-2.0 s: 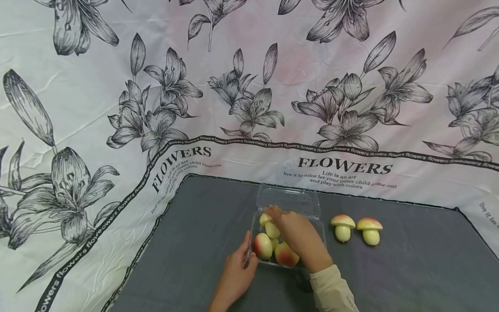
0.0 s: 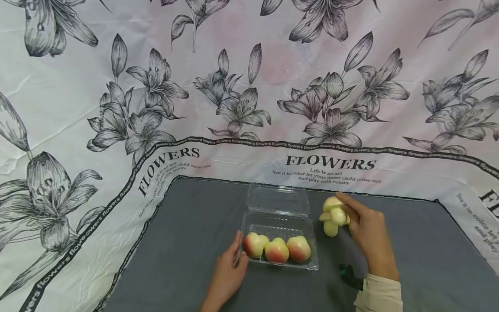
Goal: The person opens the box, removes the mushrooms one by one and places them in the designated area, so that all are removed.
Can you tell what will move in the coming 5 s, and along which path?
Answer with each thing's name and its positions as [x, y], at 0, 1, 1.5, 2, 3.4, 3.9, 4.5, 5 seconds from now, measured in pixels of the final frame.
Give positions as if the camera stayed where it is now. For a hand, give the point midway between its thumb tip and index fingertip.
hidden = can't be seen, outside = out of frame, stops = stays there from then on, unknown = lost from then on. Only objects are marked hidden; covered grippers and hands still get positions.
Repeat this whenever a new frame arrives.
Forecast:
yellow mushroom with red-tinted cap: [336, 210] [367, 212] [379, 215] [383, 221] [381, 227] stops
right hand: [344, 199] [377, 202] [391, 205] [394, 210] [389, 217] [389, 221] [373, 199] [313, 206]

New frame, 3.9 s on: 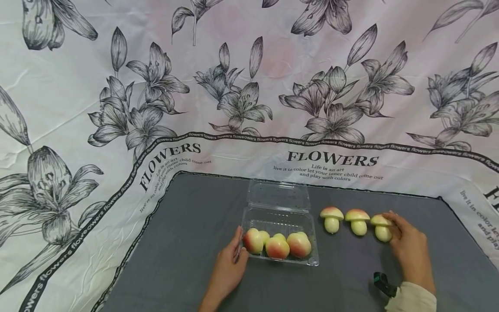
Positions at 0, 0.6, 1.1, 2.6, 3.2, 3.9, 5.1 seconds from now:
yellow mushroom with red-tinted cap: [256, 241] [256, 241] [256, 241] [253, 244] [253, 237] [263, 227] [308, 219]
right hand: [391, 219] [375, 197] [313, 204] [259, 241] [263, 232] [275, 219] [318, 210]

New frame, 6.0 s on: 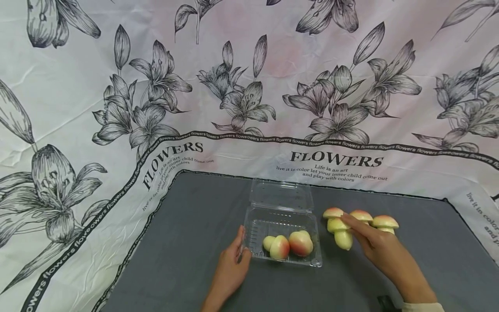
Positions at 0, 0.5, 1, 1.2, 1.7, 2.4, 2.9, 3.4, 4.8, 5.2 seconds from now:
yellow mushroom with red-tinted cap: [341, 233] [342, 241] [341, 246] [342, 246] [342, 249] [339, 250] [334, 251] stops
yellow mushroom with red-tinted cap: [301, 243] [301, 243] [301, 243] [301, 243] [301, 243] [301, 243] [301, 243] [301, 243] [291, 236] [291, 237]
right hand: [350, 225] [351, 234] [348, 237] [348, 238] [344, 241] [346, 243] [331, 241] [313, 238] [298, 231] [298, 232]

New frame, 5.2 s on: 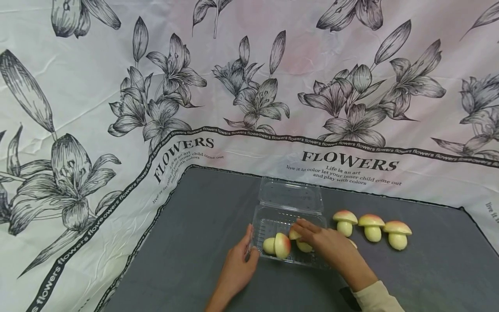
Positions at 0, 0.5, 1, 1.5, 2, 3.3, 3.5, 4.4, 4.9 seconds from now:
yellow mushroom with red-tinted cap: [302, 238] [302, 238] [305, 236] [313, 232] [328, 234] [376, 243] [379, 246] [382, 256] [379, 257]
right hand: [307, 233] [309, 235] [313, 234] [323, 229] [334, 229] [384, 235] [388, 238] [387, 246] [384, 250]

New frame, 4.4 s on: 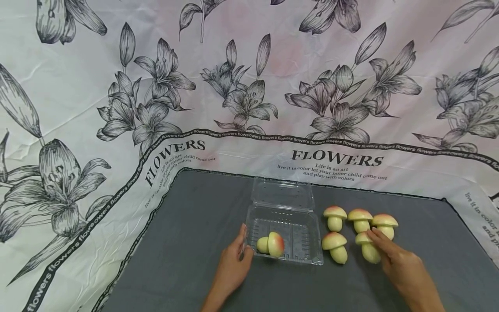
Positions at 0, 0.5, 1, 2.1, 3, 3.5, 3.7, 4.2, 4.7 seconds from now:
right hand: [373, 238] [371, 242] [367, 244] [367, 244] [318, 233] [290, 239] [280, 243] [274, 237] [275, 234]

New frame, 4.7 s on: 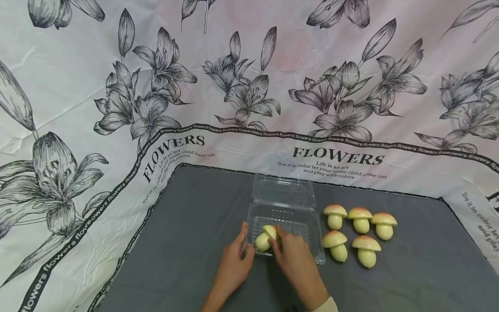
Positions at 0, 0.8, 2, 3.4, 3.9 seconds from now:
yellow mushroom with red-tinted cap: [267, 237] [270, 237] [291, 222] [371, 223] [391, 234]
right hand: [276, 232] [280, 228] [302, 212] [384, 214] [403, 223]

